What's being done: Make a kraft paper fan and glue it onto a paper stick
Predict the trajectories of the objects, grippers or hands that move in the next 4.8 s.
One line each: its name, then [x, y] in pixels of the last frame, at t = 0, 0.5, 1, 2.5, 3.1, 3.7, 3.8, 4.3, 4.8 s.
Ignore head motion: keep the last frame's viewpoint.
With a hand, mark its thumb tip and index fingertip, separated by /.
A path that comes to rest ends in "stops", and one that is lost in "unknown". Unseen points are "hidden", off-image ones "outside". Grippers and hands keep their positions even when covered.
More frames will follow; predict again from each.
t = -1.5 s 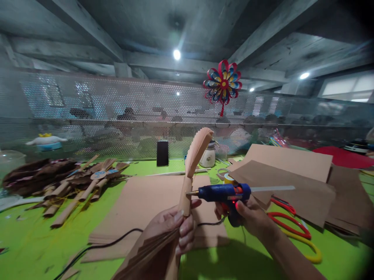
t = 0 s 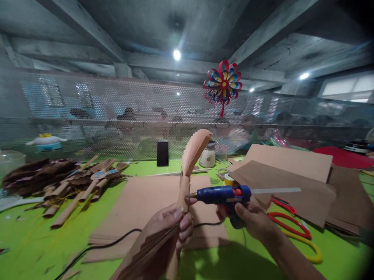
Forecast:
kraft paper fan on a paper stick: [186, 178] [188, 179] [187, 179] [169, 174] [173, 182] [177, 181] [178, 181] [185, 183] [193, 185]
small pleated brown paper piece: [150, 250] [152, 251] [151, 251] [163, 227] [180, 229] [195, 196] [196, 191] [206, 189] [210, 187]
blue hot glue gun: [227, 196] [226, 196] [226, 197] [190, 182] [188, 189] stops
left hand: [185, 211]/[194, 203] [187, 214]/[194, 211] [187, 214]/[189, 218] [176, 199]/[178, 190] [184, 203]/[185, 197] [190, 208]/[190, 198] [190, 208]/[190, 199] [192, 208]/[193, 211] [191, 207]/[193, 203]
right hand: [236, 207]/[225, 213] [234, 207]/[223, 216] [234, 207]/[222, 216] [202, 185]/[195, 176] [183, 228]/[170, 216] [193, 207]/[189, 202] [191, 207]/[190, 204] [201, 199]/[199, 198] [204, 198]/[201, 194]

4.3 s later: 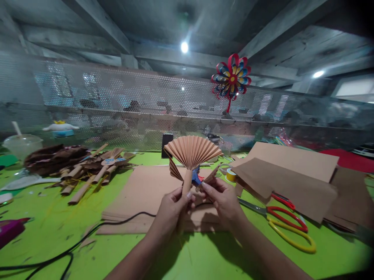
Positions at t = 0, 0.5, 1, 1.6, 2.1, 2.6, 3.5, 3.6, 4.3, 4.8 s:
kraft paper fan on a paper stick: [189, 171] [197, 174] [196, 174] [201, 177] [201, 178] [200, 177] stops
small pleated brown paper piece: [209, 177] [213, 176] [216, 181] [216, 179] [214, 179] [214, 181] [211, 185] stops
left hand: [195, 193]/[196, 196] [195, 193]/[196, 190] [193, 192]/[191, 194] [196, 194]/[197, 194] [196, 194]/[197, 194] [205, 198]/[197, 195] [199, 196]/[198, 199] [199, 197]/[197, 200] [197, 197]/[197, 199] [195, 198]/[195, 198]
right hand: [204, 186]/[202, 186] [208, 185]/[204, 182] [208, 192]/[206, 189] [208, 190]/[207, 186] [208, 190]/[207, 187] [207, 191]/[205, 188] [203, 195]/[201, 191] [203, 195]/[201, 191] [201, 193]/[199, 192] [203, 195]/[200, 189]

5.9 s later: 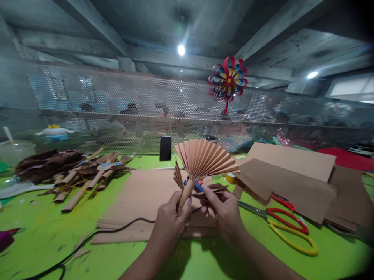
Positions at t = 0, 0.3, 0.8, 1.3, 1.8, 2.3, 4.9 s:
kraft paper fan on a paper stick: [192, 180] [192, 181] [194, 181] [193, 181] [183, 174] [169, 164] [144, 173]
small pleated brown paper piece: [212, 191] [211, 190] [210, 189] [208, 188] [197, 180] [181, 164] [153, 172]
left hand: [189, 201]/[189, 201] [189, 200]/[189, 201] [191, 202]/[189, 203] [189, 201]/[189, 200] [183, 196]/[183, 201] [173, 183]/[170, 183] [142, 177]/[135, 182]
right hand: [206, 189]/[205, 191] [206, 188]/[205, 192] [207, 186]/[205, 190] [208, 186]/[201, 189] [201, 191]/[194, 203] [189, 204]/[189, 211] [191, 204]/[191, 212]

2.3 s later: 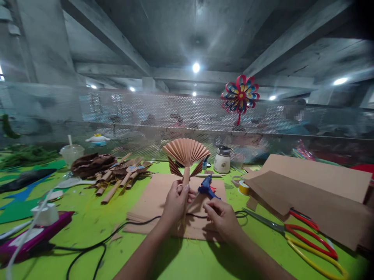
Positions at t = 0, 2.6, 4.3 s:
kraft paper fan on a paper stick: [187, 169] [165, 176] [167, 170]
small pleated brown paper piece: [198, 169] [171, 176] hidden
dark brown kraft paper sheet: [307, 204] [307, 204] [313, 195]
left hand: [191, 185]/[188, 185] [163, 179]/[156, 183] [178, 178]/[177, 180]
right hand: [204, 205]/[204, 213] [206, 207]/[205, 214] [289, 185]/[293, 182]

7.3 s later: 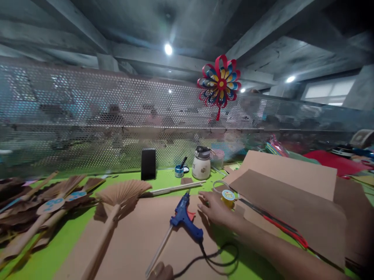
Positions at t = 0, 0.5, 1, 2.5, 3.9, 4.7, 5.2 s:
kraft paper fan on a paper stick: [116, 209] [116, 209] [116, 209] [116, 209] outside outside outside
small pleated brown paper piece: [129, 208] [129, 208] [129, 208] [129, 208] [35, 179] outside [1, 169]
right hand: [201, 204]/[199, 196] [200, 211]/[195, 214] [187, 200]/[182, 194] [196, 195]/[191, 193] [198, 228]/[192, 227] [74, 279]/[85, 274] [91, 245]/[81, 242]

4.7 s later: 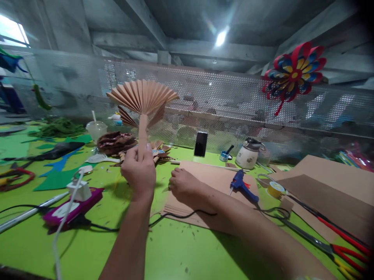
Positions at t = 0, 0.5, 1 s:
kraft paper fan on a paper stick: [144, 117] [151, 118] [168, 141]
small pleated brown paper piece: [157, 116] [163, 117] [176, 140]
left hand: [149, 147]/[146, 150] [155, 149]/[156, 154] [165, 158]/[163, 161]
right hand: [171, 188]/[175, 189] [178, 175]/[172, 172] [191, 202]/[190, 202]

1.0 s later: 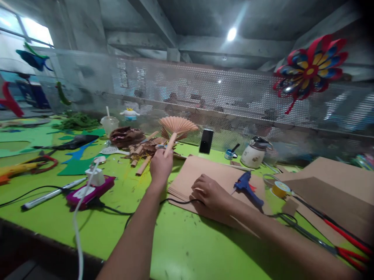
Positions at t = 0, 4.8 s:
kraft paper fan on a paper stick: [174, 135] [156, 144]
right hand: [194, 194]/[193, 195] [281, 155]/[285, 155]

